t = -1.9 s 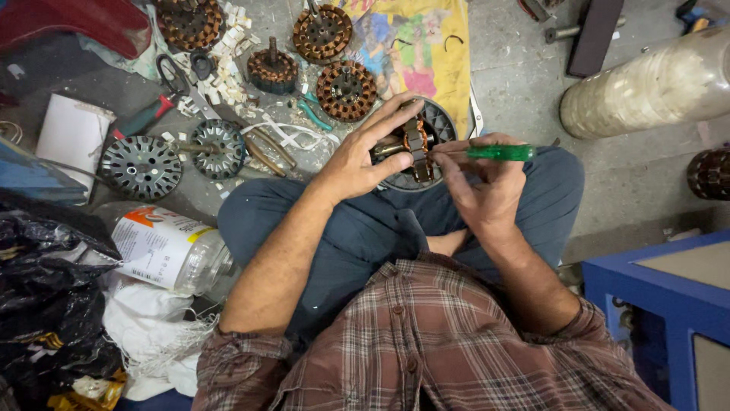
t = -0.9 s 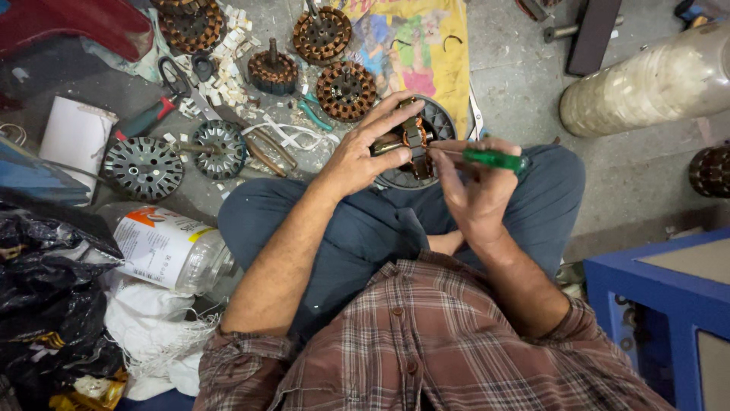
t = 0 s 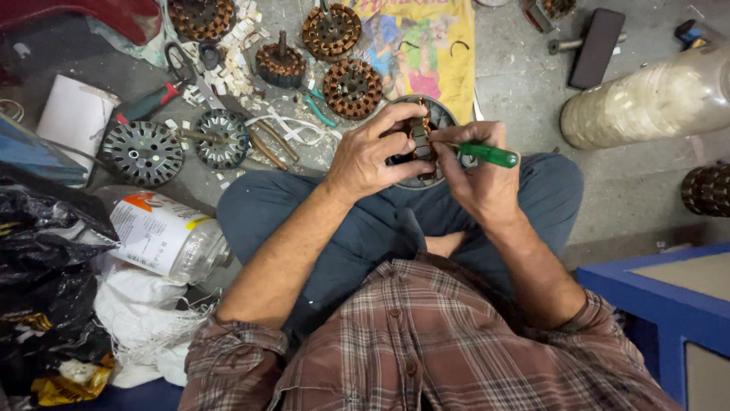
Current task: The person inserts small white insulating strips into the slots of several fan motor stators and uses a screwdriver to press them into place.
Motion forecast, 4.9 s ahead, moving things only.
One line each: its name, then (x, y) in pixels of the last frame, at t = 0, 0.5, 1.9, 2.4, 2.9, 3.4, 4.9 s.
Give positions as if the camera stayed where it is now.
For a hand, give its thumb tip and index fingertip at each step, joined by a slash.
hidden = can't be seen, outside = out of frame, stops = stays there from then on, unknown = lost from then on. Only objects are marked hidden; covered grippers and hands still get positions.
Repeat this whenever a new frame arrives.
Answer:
green-handled screwdriver: (479, 151) (489, 120) (431, 266) (464, 251) (472, 243) (474, 253) (443, 285)
copper-wound fan stator with shaft: (420, 140) (419, 141) (458, 121) stops
crumpled whitish plastic bag: hidden hidden hidden hidden (617, 319) (599, 338) (599, 338)
left hand: (428, 169)/(402, 152) (427, 170)/(402, 152) (442, 269)/(443, 264) (468, 259)/(462, 250) (480, 249)/(477, 244) (482, 260)/(477, 252) (444, 294)/(440, 282)
right hand: (439, 144)/(468, 136) (444, 136)/(474, 111) (576, 351)/(623, 355) (632, 320)/(652, 329) (615, 362)/(628, 361) (618, 375)/(651, 381) (605, 291)/(604, 298)

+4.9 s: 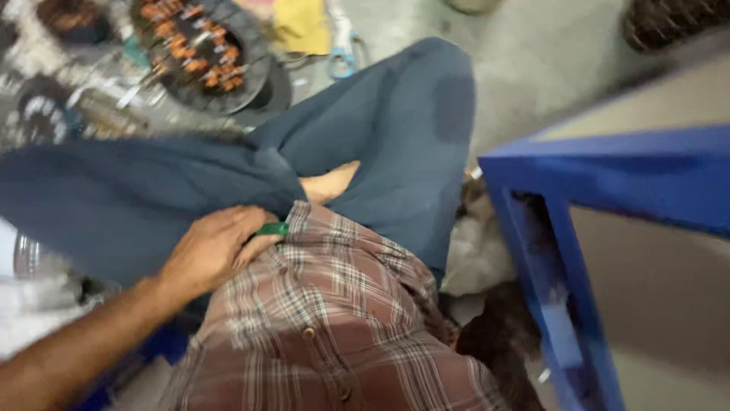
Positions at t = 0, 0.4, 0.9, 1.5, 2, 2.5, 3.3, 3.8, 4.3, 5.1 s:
green-handled screwdriver: (271, 229) (283, 247) (288, 230) (306, 225) (301, 212) (281, 219) (262, 180) hidden hidden (221, 136)
white plastic bag of insulating strips: hidden hidden hidden hidden (570, 272) (553, 296) outside outside outside outside
left hand: (275, 240)/(268, 227) (285, 262)/(282, 244) (291, 239)/(296, 220) (315, 232)/(321, 218) (322, 215)/(321, 207) (298, 220)/(301, 210) (249, 188)/(241, 177) (204, 141)/(210, 128) (192, 114)/(189, 106) (133, 69)/(131, 64)
right hand: (533, 164)/(536, 172) (526, 164)/(532, 171) (564, 202)/(574, 209) (573, 218)/(591, 225) (553, 291)/(575, 300) (581, 385)/(620, 382) outside outside outside outside

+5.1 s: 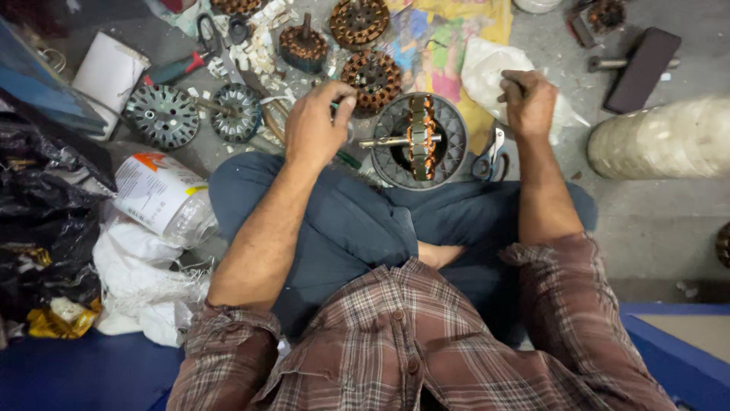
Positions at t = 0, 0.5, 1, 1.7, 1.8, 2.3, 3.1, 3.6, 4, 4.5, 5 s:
copper-wound fan stator with shaft: (419, 138) (419, 138) (419, 138) (419, 138) (419, 138) (436, 143) (433, 138) (433, 141) (430, 144) stops
small white insulating strip: hidden hidden (453, 155) (439, 210) (443, 197) (450, 154) (448, 150) (442, 152) (436, 157) stops
left hand: (350, 101)/(349, 96) (368, 101)/(364, 95) (443, 164)/(441, 147) (431, 217)/(427, 210) (434, 207)/(433, 198) (430, 157)/(432, 108) (431, 155)/(431, 106) (429, 155)/(431, 106) (426, 157)/(427, 126) (421, 156)/(423, 144) (419, 157)/(421, 149)
right hand: (507, 83)/(505, 73) (507, 71)/(508, 66) (465, 159)/(495, 116) (444, 218)/(450, 211) (455, 203)/(459, 197) (456, 162)/(459, 154) (458, 162)/(461, 147) (453, 155)/(455, 148) (450, 158)/(452, 153) (449, 152)/(452, 147) (449, 156)/(448, 152)

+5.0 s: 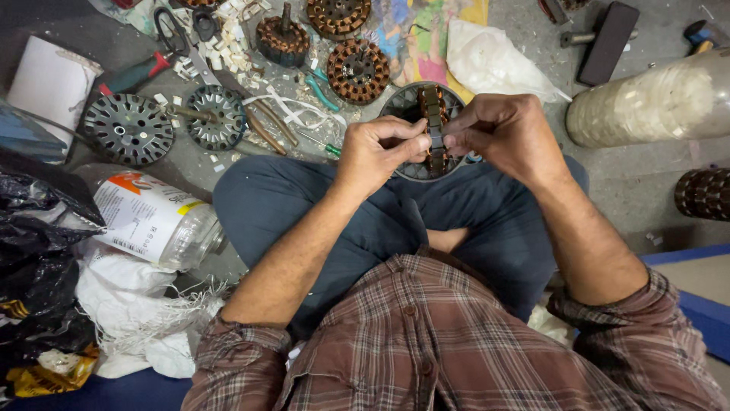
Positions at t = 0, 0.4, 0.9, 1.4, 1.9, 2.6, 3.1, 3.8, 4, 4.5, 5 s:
green-handled screwdriver: (327, 148) (327, 148) (327, 148) (327, 148) (327, 148) (326, 148) (325, 148) (386, 189) (409, 204) (560, 146) (524, 140)
copper-wound fan stator with shaft: (435, 129) (431, 131) (429, 124) (429, 112) (439, 113) (446, 131) (446, 123) (458, 116) (468, 113) (476, 120) (478, 124)
left hand: (424, 141)/(424, 132) (420, 133)/(420, 121) (414, 127)/(419, 119) (418, 126)/(417, 122) (417, 131)/(406, 70) (426, 137)/(436, 96) (436, 183)/(441, 75) (445, 185)/(457, 73) (452, 153)/(459, 71) (436, 138)/(457, 86) (434, 138)/(457, 90)
right hand: (455, 137)/(453, 133) (449, 132)/(453, 123) (449, 130)/(451, 122) (450, 133)/(453, 124) (454, 129)/(450, 118) (461, 149)/(470, 140) (365, 191)/(358, 176) (383, 198)/(366, 180) (431, 228)/(406, 204) (516, 151)/(547, 125) (477, 143)/(515, 125)

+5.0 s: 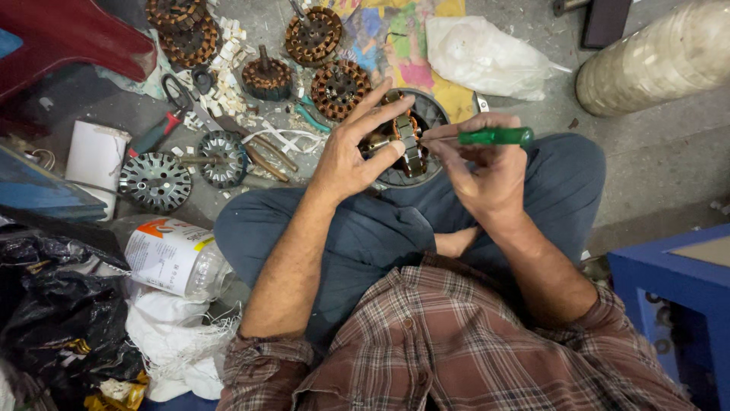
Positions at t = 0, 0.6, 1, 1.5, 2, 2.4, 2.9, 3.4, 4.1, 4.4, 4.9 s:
green-handled screwdriver: (481, 137) (476, 118) (485, 136) (475, 124) (470, 155) (445, 153) (403, 133) (409, 93) (422, 106) (494, 89) (459, 115)
copper-wound fan stator with shaft: (406, 136) (397, 142) (396, 140) (398, 141) (394, 144) (383, 137) stops
left hand: (398, 149)/(408, 100) (389, 150)/(400, 110) (387, 149)/(397, 109) (390, 149)/(401, 111) (387, 151)/(397, 111) (394, 162)/(380, 99) (400, 167)/(369, 142) (400, 171)/(372, 149) (402, 165)/(374, 139) (361, 118)/(371, 103) (365, 126)/(365, 110)
right hand: (440, 147)/(470, 124) (432, 140)/(460, 113) (440, 142)/(477, 122) (432, 137)/(467, 114) (429, 150)/(458, 136) (419, 143)/(448, 131) (406, 132)/(418, 112) (412, 117)/(428, 74) (420, 117)/(440, 86) (500, 113)/(505, 94) (464, 57)/(459, 54)

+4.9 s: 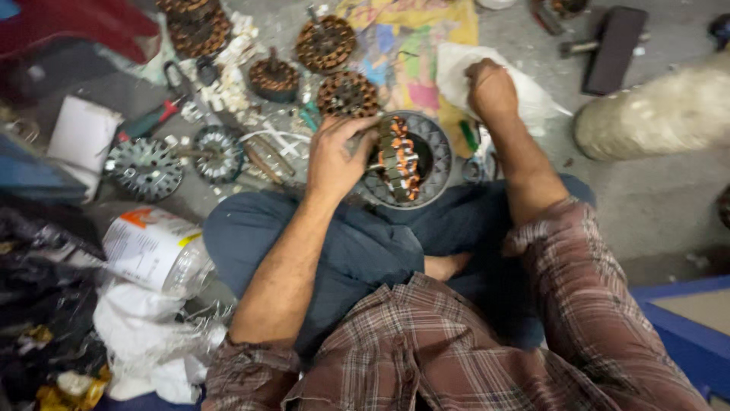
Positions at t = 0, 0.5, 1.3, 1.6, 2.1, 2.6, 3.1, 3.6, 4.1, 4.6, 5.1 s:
small white insulating strip: hidden hidden hidden hidden (465, 91) (419, 189) (418, 200) (425, 158) (420, 156) stops
left hand: (373, 136)/(374, 120) (365, 115)/(365, 105) (353, 110)/(355, 96) (354, 112)/(355, 96) (364, 136)/(361, 124) (411, 193)/(405, 186) (413, 205)/(406, 199) (408, 163)/(398, 113) stops
right hand: (473, 78)/(468, 74) (470, 71)/(473, 64) (472, 73)/(474, 68) (472, 71)/(474, 68) (467, 96)/(469, 91) (425, 193)/(429, 182) (426, 205)/(429, 195) (433, 168)/(434, 157) (428, 163)/(432, 158) (432, 164)/(431, 155) (432, 159)/(432, 149)

